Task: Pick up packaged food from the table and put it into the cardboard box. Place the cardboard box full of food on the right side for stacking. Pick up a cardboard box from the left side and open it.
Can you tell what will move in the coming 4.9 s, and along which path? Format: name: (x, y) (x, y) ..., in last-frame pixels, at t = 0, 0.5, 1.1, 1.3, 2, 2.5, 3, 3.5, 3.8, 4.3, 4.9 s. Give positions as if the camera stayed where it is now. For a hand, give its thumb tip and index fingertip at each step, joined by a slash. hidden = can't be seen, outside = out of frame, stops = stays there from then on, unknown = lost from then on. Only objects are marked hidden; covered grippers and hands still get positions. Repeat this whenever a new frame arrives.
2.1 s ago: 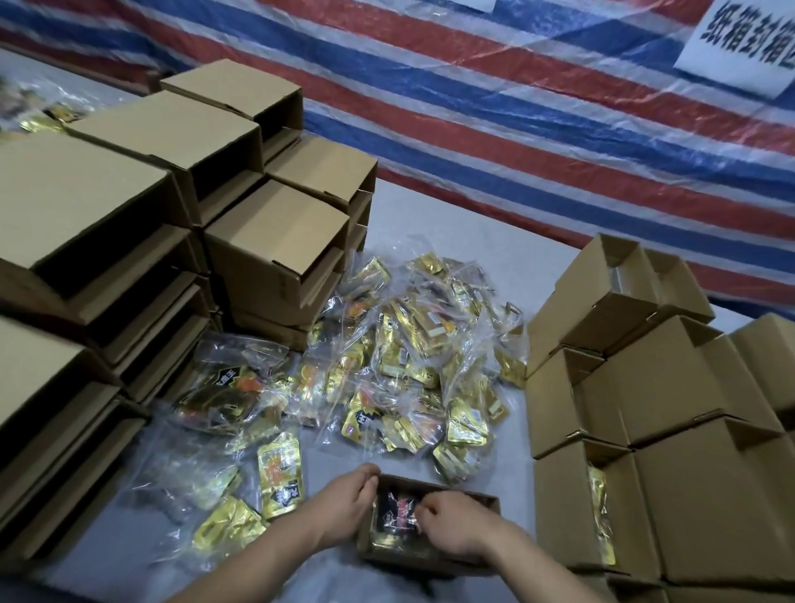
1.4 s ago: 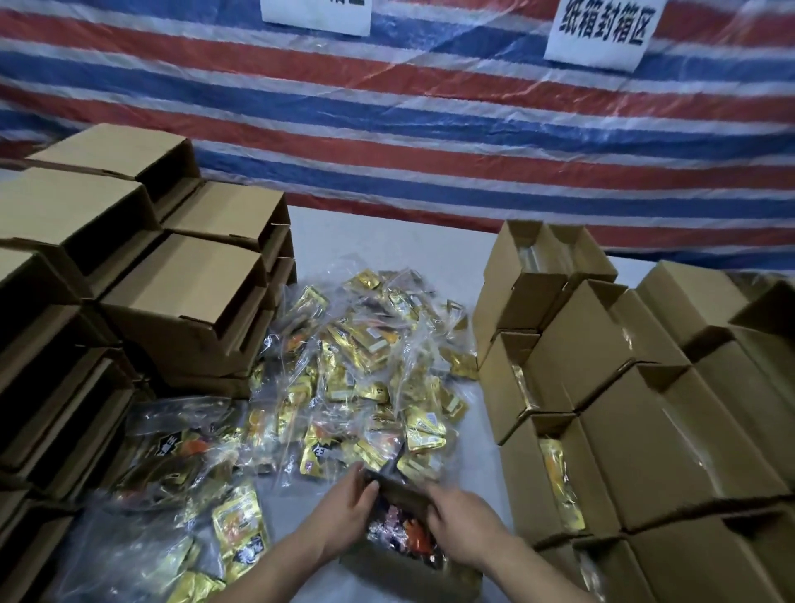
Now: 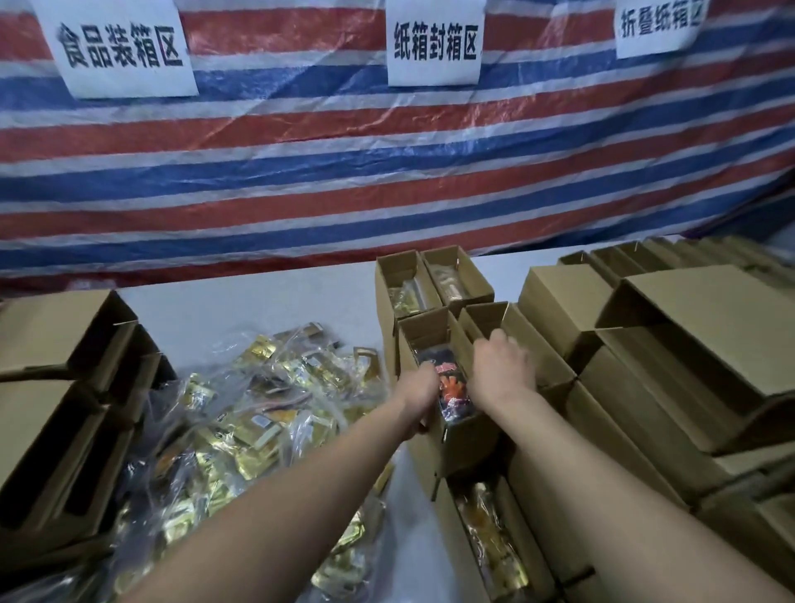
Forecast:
open brown cardboard box: (445, 392) (449, 383) (455, 378) stops
left hand: (431, 366)/(447, 386) (438, 347)/(435, 371) (298, 466)/(314, 479) outside outside outside outside outside outside (156, 599)/outside outside
right hand: (478, 368)/(479, 349) (478, 351)/(476, 333) (392, 418)/(393, 416) (356, 546)/(351, 533) outside outside (54, 563)/(75, 525) outside outside (262, 553)/(269, 561) outside

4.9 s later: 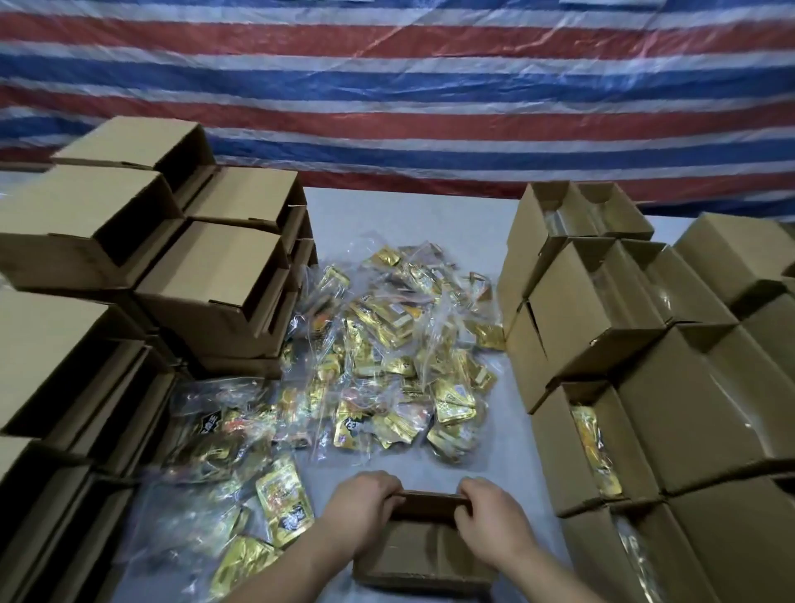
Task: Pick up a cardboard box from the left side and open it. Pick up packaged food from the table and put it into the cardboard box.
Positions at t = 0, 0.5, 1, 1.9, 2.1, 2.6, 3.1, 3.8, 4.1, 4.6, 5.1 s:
open brown cardboard box: (425, 543) (420, 547) (420, 547) (420, 547) (420, 547) (420, 547) (420, 547) (393, 544) (399, 530) stops
clear bag of gold snack packets: (283, 500) (283, 500) (287, 481) (466, 382) (467, 429) (377, 562) (372, 556) (375, 548) (376, 546) (386, 549) (386, 549)
clear bag of gold snack packets: (244, 566) (244, 566) (244, 566) (244, 566) (244, 566) (276, 580) (234, 575) (234, 575) (234, 575) (265, 575) (312, 405)
left hand: (403, 488)/(399, 492) (287, 476)/(267, 497) (313, 497)/(261, 505) (462, 375)/(450, 351) (361, 415)/(359, 398) (282, 597)/(292, 549) (336, 543)/(328, 499) (369, 535)/(371, 496) (351, 520)/(348, 494) outside/(281, 582) (348, 424)/(329, 375)
right hand: (459, 505)/(462, 504) (446, 460)/(455, 463) (443, 461)/(454, 469) (467, 347)/(428, 366) (454, 400)/(435, 412) (399, 574)/(398, 558) (387, 567)/(382, 531) (405, 538)/(414, 544) (396, 551)/(409, 552) (404, 513)/(402, 520) (383, 383)/(383, 363)

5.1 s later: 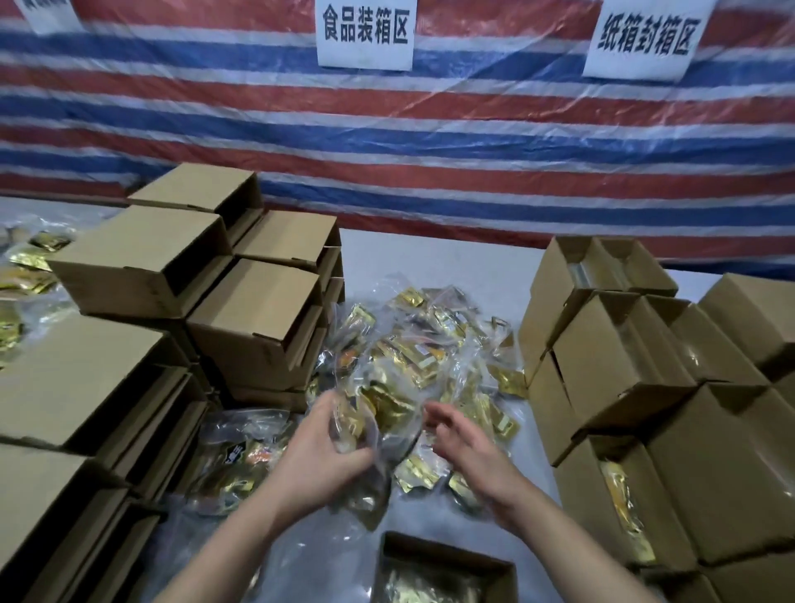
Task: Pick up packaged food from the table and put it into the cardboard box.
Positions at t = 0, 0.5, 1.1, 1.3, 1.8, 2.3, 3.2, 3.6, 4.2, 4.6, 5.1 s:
open brown cardboard box: (445, 574) (445, 574) (445, 574) (445, 574) (445, 574) (419, 575) (444, 568) (450, 567) (462, 578) (461, 571) (502, 557)
clear bag of gold snack packets: (370, 441) (536, 377) (547, 401) (551, 420) (465, 553) (397, 570) (415, 588) (428, 578) (464, 576) (444, 579) (483, 568)
left hand: (387, 462)/(370, 413) (553, 348)/(478, 268) (534, 291)/(506, 292) (520, 292)/(505, 319) (396, 526)/(393, 499) (390, 526)/(401, 526) (398, 526)/(406, 535) (400, 519)/(408, 531) (405, 525)/(412, 535) (407, 516)/(414, 529) (460, 551)/(426, 534)
right hand: (424, 424)/(419, 404) (521, 319)/(466, 310) (510, 399)/(459, 377) (517, 411)/(461, 410) (445, 553)/(436, 531) (401, 591)/(400, 573) (410, 586)/(406, 592) (443, 579)/(462, 595) (398, 589)/(397, 572) (444, 540)/(449, 545) (502, 535)/(489, 530)

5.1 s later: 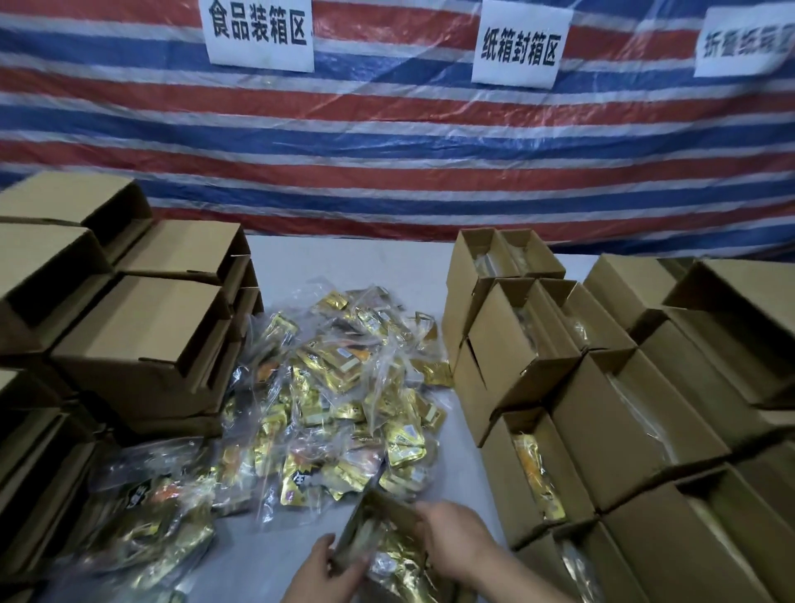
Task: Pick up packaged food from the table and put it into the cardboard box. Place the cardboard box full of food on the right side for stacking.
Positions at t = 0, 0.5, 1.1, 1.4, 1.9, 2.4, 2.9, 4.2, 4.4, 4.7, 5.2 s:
open brown cardboard box: (397, 551) (544, 459) (577, 438) (572, 434) (554, 448) (575, 433) stops
open brown cardboard box: (40, 283) (40, 283) (40, 283) (40, 283) (40, 283) (40, 283) outside (366, 551) (369, 567) (379, 579) (379, 579)
clear bag of gold snack packets: (400, 563) (547, 457) (583, 433) (583, 433) (573, 417) (563, 400) stops
left hand: (381, 551)/(351, 540) (522, 416)/(479, 392) (561, 405)/(567, 413) (567, 385)/(536, 398) (511, 385)/(507, 399) (295, 386)/(304, 400) (63, 273)/outside (342, 506)/(345, 513) (347, 517)/(349, 524) (366, 499)/(358, 495) (430, 423)/(386, 404)
right hand: (425, 524)/(413, 523) (576, 429)/(571, 417) (619, 414)/(610, 380) (613, 413)/(612, 379) (536, 399)/(538, 380) (350, 387)/(348, 367) (196, 287)/(206, 241) (396, 510)/(398, 509) (398, 531)/(396, 529) (390, 507)/(397, 511) (444, 481)/(454, 504)

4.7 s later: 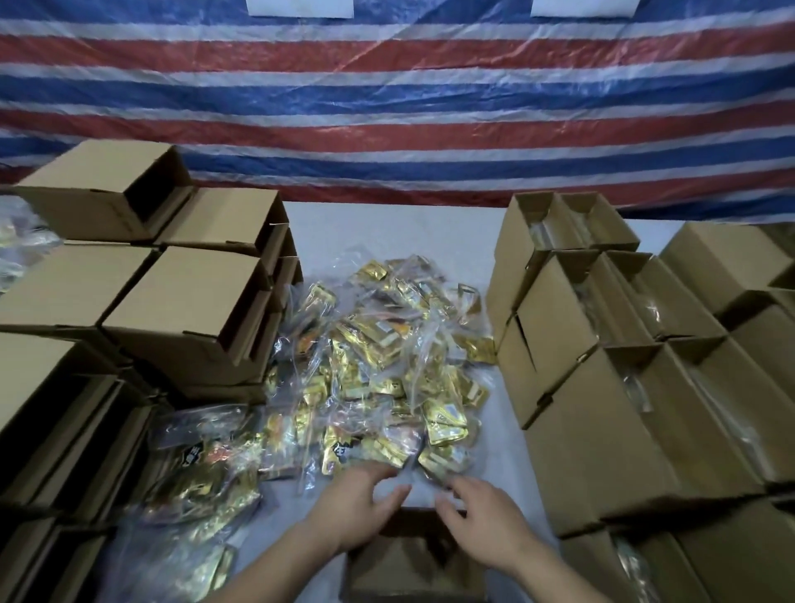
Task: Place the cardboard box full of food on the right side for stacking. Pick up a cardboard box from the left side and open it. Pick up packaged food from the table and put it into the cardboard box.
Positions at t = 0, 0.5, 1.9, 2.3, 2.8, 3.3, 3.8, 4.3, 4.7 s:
clear bag of gold snack packets: (445, 418) (446, 423) (468, 383) (415, 478) (377, 540) (386, 576) (388, 573) (394, 572) (398, 561)
left hand: (407, 482)/(399, 474) (473, 404)/(427, 382) (411, 381)/(399, 349) (363, 515)/(371, 503) (370, 526)/(371, 527) (361, 522)/(370, 525) (360, 531)/(369, 530) (362, 506)/(367, 500) (368, 356)/(347, 353)
right hand: (432, 492)/(439, 493) (489, 469)/(500, 493) (458, 361)/(438, 363) (387, 505)/(387, 444) (387, 572)/(386, 569) (380, 570)/(390, 579) (382, 572)/(395, 597) (390, 537)/(403, 560) (457, 392)/(445, 397)

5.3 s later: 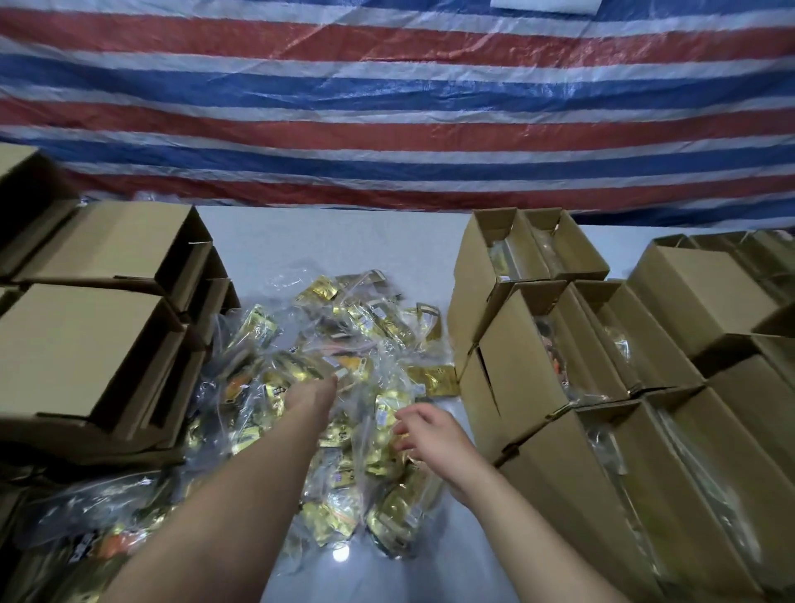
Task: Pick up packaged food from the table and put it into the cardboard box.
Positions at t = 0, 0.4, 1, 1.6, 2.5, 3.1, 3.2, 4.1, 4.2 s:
clear bag of gold snack packets: (311, 373) (337, 359) (394, 523) outside outside outside outside outside outside
left hand: (334, 374)/(320, 395) (337, 377)/(331, 389) (362, 451)/(364, 508) outside outside outside outside outside outside
right hand: (402, 411)/(390, 417) (363, 351)/(390, 338) (383, 435)/(363, 421) outside/(301, 591) outside outside outside outside outside

